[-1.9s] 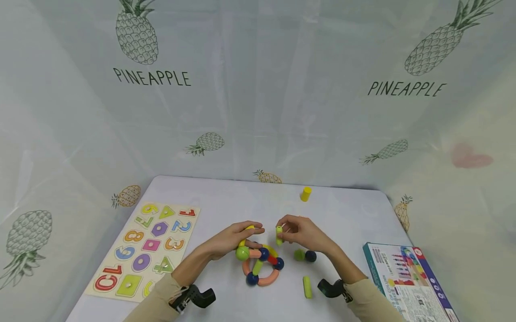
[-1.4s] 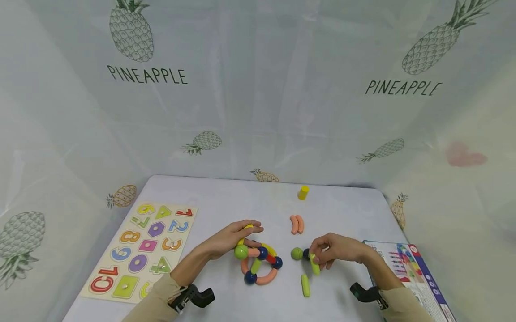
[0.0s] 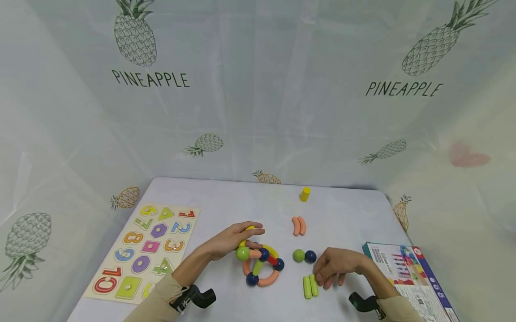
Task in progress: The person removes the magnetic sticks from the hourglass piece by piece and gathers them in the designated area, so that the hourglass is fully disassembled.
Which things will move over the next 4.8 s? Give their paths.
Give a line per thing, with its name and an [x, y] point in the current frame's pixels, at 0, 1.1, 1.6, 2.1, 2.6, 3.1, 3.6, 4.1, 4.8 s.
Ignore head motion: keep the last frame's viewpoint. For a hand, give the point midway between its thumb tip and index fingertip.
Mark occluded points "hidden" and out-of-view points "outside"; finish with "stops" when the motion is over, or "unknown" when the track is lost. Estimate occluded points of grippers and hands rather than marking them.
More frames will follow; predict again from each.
yellow curved magnetic stick: [247, 232] [247, 232] [248, 231] [254, 227] [258, 223] [265, 215] [285, 211] [314, 215] [307, 219]
green magnetic ball: [243, 253] [243, 253] [243, 251] [242, 247] [245, 242] stops
pink straight magnetic stick: [255, 254] [255, 254] [255, 254] [255, 251] [256, 245] stops
right hand: [319, 282] [297, 256] [254, 238] [257, 232] [263, 227] [270, 219] [291, 214] [321, 218] [316, 228]

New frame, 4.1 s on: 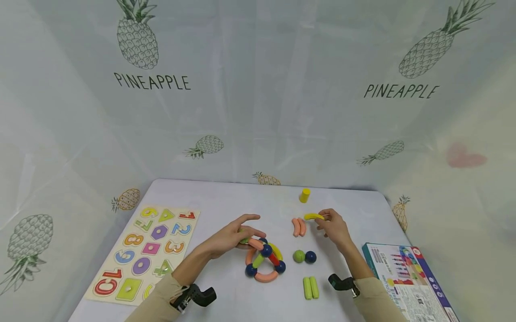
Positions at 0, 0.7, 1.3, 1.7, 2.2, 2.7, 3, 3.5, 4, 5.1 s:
yellow curved magnetic stick: [314, 216] [307, 220] [308, 225] stops
green magnetic ball: [245, 240] [245, 240] [246, 239] [247, 235] [252, 229] [262, 225] [265, 226] [266, 227] [273, 217] [326, 254]
pink straight magnetic stick: [256, 244] [255, 244] [256, 243] [257, 243] [261, 241] [265, 240] stops
left hand: [258, 227] [258, 227] [259, 226] [259, 221] [260, 215] [263, 229] [271, 245] [270, 248] stops
right hand: [320, 219] [316, 228] [311, 228] [303, 220] [251, 235] [260, 230] [263, 231] [264, 232] [272, 221] [327, 259]

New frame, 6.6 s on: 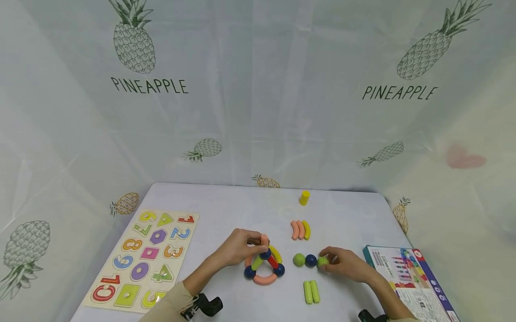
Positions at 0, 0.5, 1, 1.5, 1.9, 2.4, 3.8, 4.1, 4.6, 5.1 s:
pink straight magnetic stick: [264, 241] [264, 242] [261, 244] [262, 243] [276, 241] [318, 270] [322, 292] stops
right hand: [323, 267] [304, 240] [264, 249] [260, 244] [278, 241] [318, 267] [323, 289] [315, 267] [270, 258] [263, 258]

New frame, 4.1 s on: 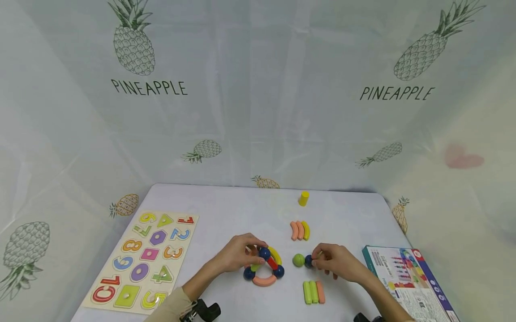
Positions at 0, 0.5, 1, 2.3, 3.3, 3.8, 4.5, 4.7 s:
dark blue magnetic ball: [264, 253] [264, 253] [265, 254] [267, 254] [286, 257] stops
red magnetic stick: [272, 263] [272, 263] [272, 263] hidden [265, 262] [259, 261] stops
light green magnetic stick: [255, 267] [254, 268] hidden hidden [253, 258] [248, 257] stops
ring of curved sticks and blue balls: [264, 267] [264, 267] [264, 269] [263, 269] [257, 266] [252, 265] stops
left hand: [267, 259] [267, 259] [267, 260] [268, 261] [261, 260] [256, 259] stops
right hand: [315, 267] [269, 258] [262, 258] [265, 258] [287, 262] stops

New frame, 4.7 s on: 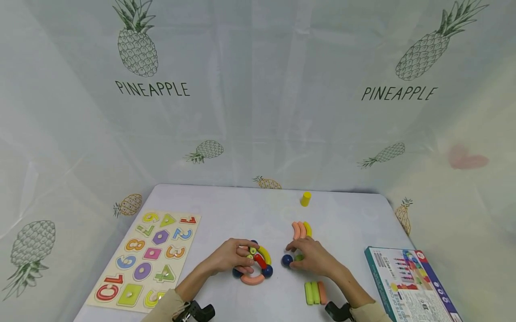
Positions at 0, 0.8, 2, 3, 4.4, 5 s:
red magnetic stick: [260, 261] [256, 261] [257, 262] [258, 258] [334, 291] [329, 294]
right hand: [290, 263] [281, 258] [255, 269] [256, 265] [336, 290] [331, 294]

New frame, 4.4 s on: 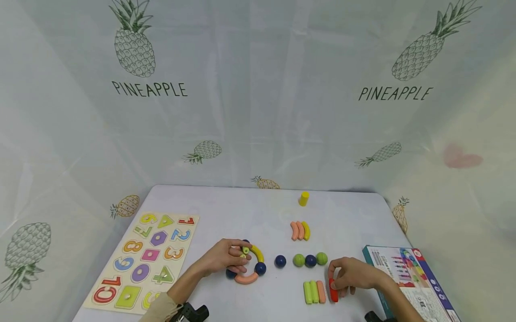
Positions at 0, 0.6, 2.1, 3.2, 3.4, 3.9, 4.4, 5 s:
light green magnetic stick: [243, 256] [242, 256] [239, 255] [251, 239] [251, 238] [250, 238] [276, 233] [331, 281]
light green magnetic stick: [245, 250] [245, 251] [239, 242] [233, 252] [234, 253] [235, 254] [238, 256] [240, 254]
ring of curved sticks and blue balls: [246, 264] [246, 264] [242, 260] [237, 255] [237, 256] [234, 256] [236, 257] [238, 255]
left hand: [250, 259] [249, 259] [243, 244] [238, 254] [240, 261] [243, 262] [246, 263] [247, 260]
right hand: [335, 290] [329, 293] [240, 260] [248, 243] [247, 243] [248, 242] [275, 237] [329, 277]

